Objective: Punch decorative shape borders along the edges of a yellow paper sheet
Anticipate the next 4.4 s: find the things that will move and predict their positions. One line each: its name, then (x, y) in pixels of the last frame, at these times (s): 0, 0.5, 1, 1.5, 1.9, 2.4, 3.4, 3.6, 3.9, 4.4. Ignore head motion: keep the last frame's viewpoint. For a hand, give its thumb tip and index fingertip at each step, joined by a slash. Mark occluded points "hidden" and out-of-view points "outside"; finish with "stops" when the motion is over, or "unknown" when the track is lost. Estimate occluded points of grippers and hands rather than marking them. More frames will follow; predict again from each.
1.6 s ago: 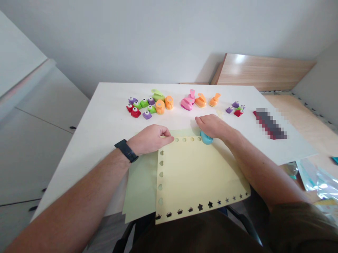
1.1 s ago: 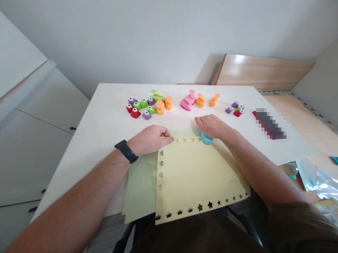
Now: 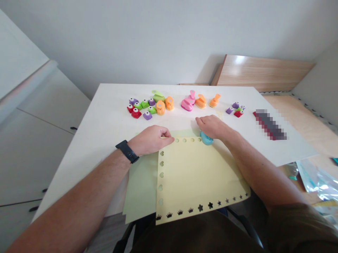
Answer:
right hand: (197, 120)/(201, 127) (197, 120)/(201, 128) (203, 113)/(206, 121) (207, 131)/(212, 134) (206, 132)/(214, 135) (205, 131)/(215, 136) (204, 132)/(214, 135) (204, 132)/(214, 135) (204, 131)/(216, 135) (203, 131)/(217, 135)

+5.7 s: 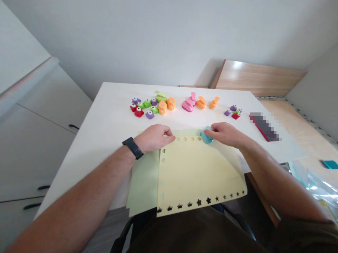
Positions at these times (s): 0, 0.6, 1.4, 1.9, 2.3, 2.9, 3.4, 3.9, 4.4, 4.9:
yellow paper sheet: (196, 172) (193, 173) (192, 176) stops
blue craft punch: (206, 136) (210, 135) (208, 138) (208, 138) (208, 137) (208, 137) (208, 138) (208, 137) (208, 138) (210, 130)
left hand: (175, 138)/(171, 141) (171, 138)/(167, 141) (176, 139)/(165, 146) (173, 138)/(169, 141) stops
right hand: (205, 131)/(216, 137) (209, 130)/(219, 137) (207, 133)/(218, 139) (206, 133)/(218, 139) (207, 132)/(217, 140) (206, 132)/(216, 140) (207, 132)/(215, 140) (207, 132)/(215, 140) (206, 132)/(216, 139) (209, 124)/(219, 132)

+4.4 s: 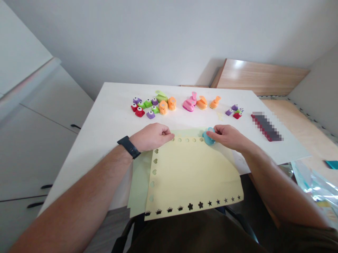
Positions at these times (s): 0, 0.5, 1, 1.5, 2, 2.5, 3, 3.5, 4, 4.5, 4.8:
blue craft punch: (209, 138) (211, 129) (213, 121) (211, 120) (214, 114) stops
left hand: (175, 137)/(169, 141) (175, 138)/(170, 141) (175, 143)/(170, 146) stops
right hand: (207, 132)/(217, 139) (210, 124)/(220, 132) (213, 115)/(219, 123) (213, 111)/(216, 122) (197, 123)/(193, 125) (207, 125)/(195, 128) (231, 119)/(219, 123) (215, 123)/(203, 128) (234, 116)/(220, 123) (235, 109)/(224, 119) (235, 109)/(226, 122)

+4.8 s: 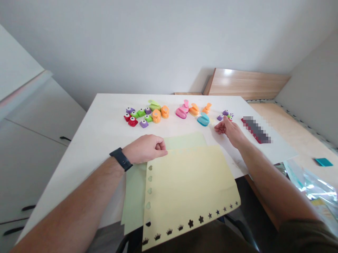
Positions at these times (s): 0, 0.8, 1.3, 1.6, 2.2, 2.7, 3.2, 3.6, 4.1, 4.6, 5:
yellow paper sheet: (187, 189) (187, 189) (187, 187) (188, 184) (187, 175) (187, 175) stops
blue craft punch: (203, 120) (203, 120) (203, 120) (203, 121) (194, 121) (192, 126) (198, 129) (198, 124) (198, 119) (195, 121) (192, 118)
left hand: (168, 153)/(163, 153) (168, 153)/(163, 153) (168, 152)/(163, 152) (169, 150)/(163, 150) (168, 144)/(162, 145) (167, 143)/(163, 145) (169, 143)/(163, 144) (168, 141)/(164, 144) stops
right hand: (225, 115)/(217, 127) (225, 110)/(219, 122) (209, 115)/(209, 117) (203, 118)/(205, 119) (194, 121)/(194, 119) (195, 128)/(192, 124) (200, 129)/(194, 127) (201, 128)/(195, 127) (200, 128)/(196, 128) (199, 130)/(198, 128) (195, 131)/(199, 128)

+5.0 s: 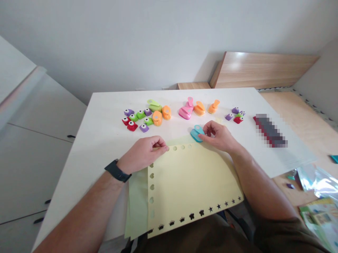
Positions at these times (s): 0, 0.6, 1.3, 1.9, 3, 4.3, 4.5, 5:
right hand: (200, 136)/(204, 132) (199, 136)/(198, 128) (200, 136)/(195, 125) (199, 135)/(197, 124) (197, 135)/(196, 125) stops

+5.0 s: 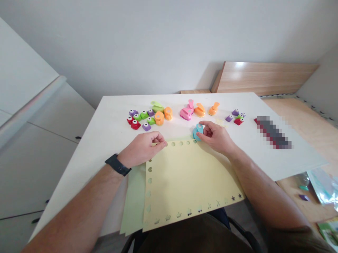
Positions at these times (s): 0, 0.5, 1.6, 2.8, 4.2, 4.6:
blue craft punch: (198, 132) (198, 132) (214, 123) (203, 118) (197, 115) (197, 115)
pink craft punch: (185, 115) (185, 115) (185, 115) (185, 115) (191, 128) (191, 131)
right hand: (198, 134)/(199, 125) (198, 133)/(199, 125) (216, 121)/(216, 115) (204, 115)/(205, 110) (193, 124)/(196, 123) (192, 130)/(195, 127)

